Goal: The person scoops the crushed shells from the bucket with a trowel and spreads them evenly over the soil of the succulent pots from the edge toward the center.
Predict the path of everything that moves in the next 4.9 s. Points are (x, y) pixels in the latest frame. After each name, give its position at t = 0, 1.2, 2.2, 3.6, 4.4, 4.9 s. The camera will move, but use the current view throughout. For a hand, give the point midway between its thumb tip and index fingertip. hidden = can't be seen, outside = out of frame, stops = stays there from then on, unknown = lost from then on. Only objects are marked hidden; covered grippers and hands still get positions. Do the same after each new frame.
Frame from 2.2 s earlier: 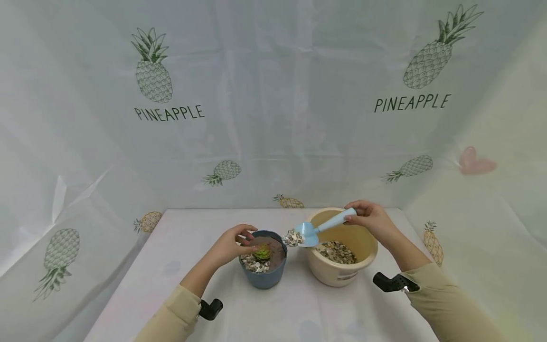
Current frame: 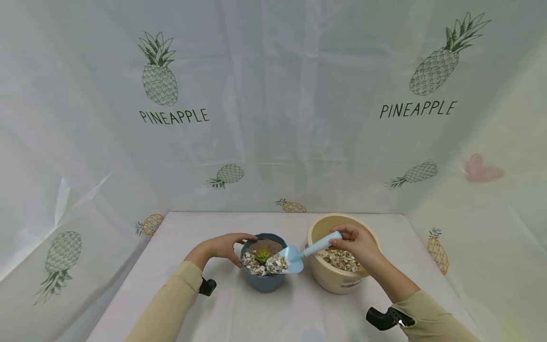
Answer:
light blue trowel: (303, 254) (296, 245) (286, 249) (271, 252) (270, 251) (269, 247)
left hand: (250, 256) (247, 269) (252, 277) (250, 273) stops
right hand: (334, 240) (328, 233) (315, 236) (292, 240) (287, 235) (282, 228)

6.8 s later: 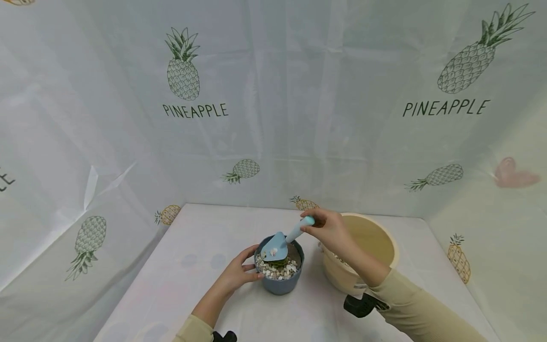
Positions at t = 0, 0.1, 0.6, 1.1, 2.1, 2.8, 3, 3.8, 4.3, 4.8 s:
light blue trowel: (285, 241) (286, 239) (285, 238) (302, 234) (362, 227) (371, 239) (376, 243) (366, 247) (356, 249) (354, 249)
left hand: (262, 264) (262, 265) (262, 265) (261, 261) (329, 251) (334, 250) stops
right hand: (302, 225) (303, 225) (299, 225) (321, 222) (391, 222) (387, 234) (387, 239) (377, 247) (371, 247) (371, 250)

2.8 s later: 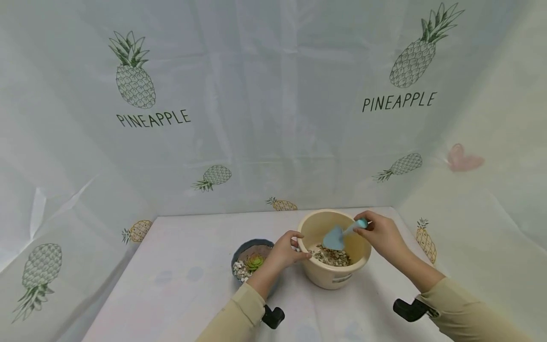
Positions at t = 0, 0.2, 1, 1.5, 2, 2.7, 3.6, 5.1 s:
light blue trowel: (344, 234) (349, 237) (341, 243) (332, 245) (329, 245) (330, 248) (342, 251) (340, 232)
left hand: (310, 249) (310, 248) (310, 249) (310, 249) (310, 248) (309, 249) (309, 249) (298, 251)
right hand: (359, 227) (359, 232) (351, 241) (345, 242) (345, 245) (347, 247) (361, 237) (376, 224)

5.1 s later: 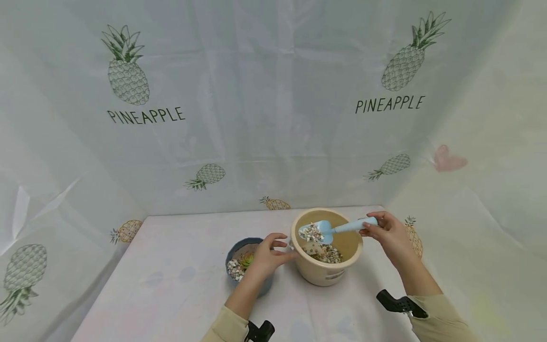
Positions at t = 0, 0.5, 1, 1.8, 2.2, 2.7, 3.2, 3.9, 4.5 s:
light blue trowel: (334, 230) (313, 237) (289, 250) (280, 260) (280, 260) stops
left hand: (293, 248) (260, 254) (223, 268) (231, 258) (233, 252) (226, 262) (228, 275) (230, 271) (235, 269)
right hand: (368, 221) (348, 232) (321, 253) (313, 261) stops

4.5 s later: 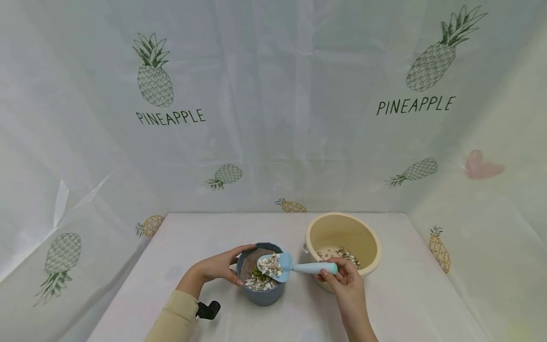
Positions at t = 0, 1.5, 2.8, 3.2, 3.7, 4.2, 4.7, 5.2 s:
light blue trowel: (294, 267) (278, 266) (276, 269) (272, 260) (275, 256) (274, 258) (276, 260) (285, 261)
right hand: (327, 270) (303, 267) (295, 263) (290, 249) (294, 246) (290, 253) (296, 257) (312, 262)

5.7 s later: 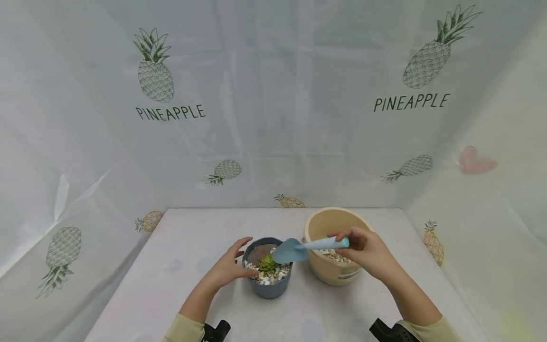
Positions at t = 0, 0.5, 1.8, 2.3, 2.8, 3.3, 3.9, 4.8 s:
light blue trowel: (308, 246) (336, 236) (353, 236) (348, 240) (335, 244) (336, 250) (345, 251) (358, 245)
left hand: (256, 258) (289, 247) (316, 246) stops
right hand: (339, 250) (371, 242) (367, 233) (358, 240) (351, 247) (356, 248) (365, 242) (389, 230)

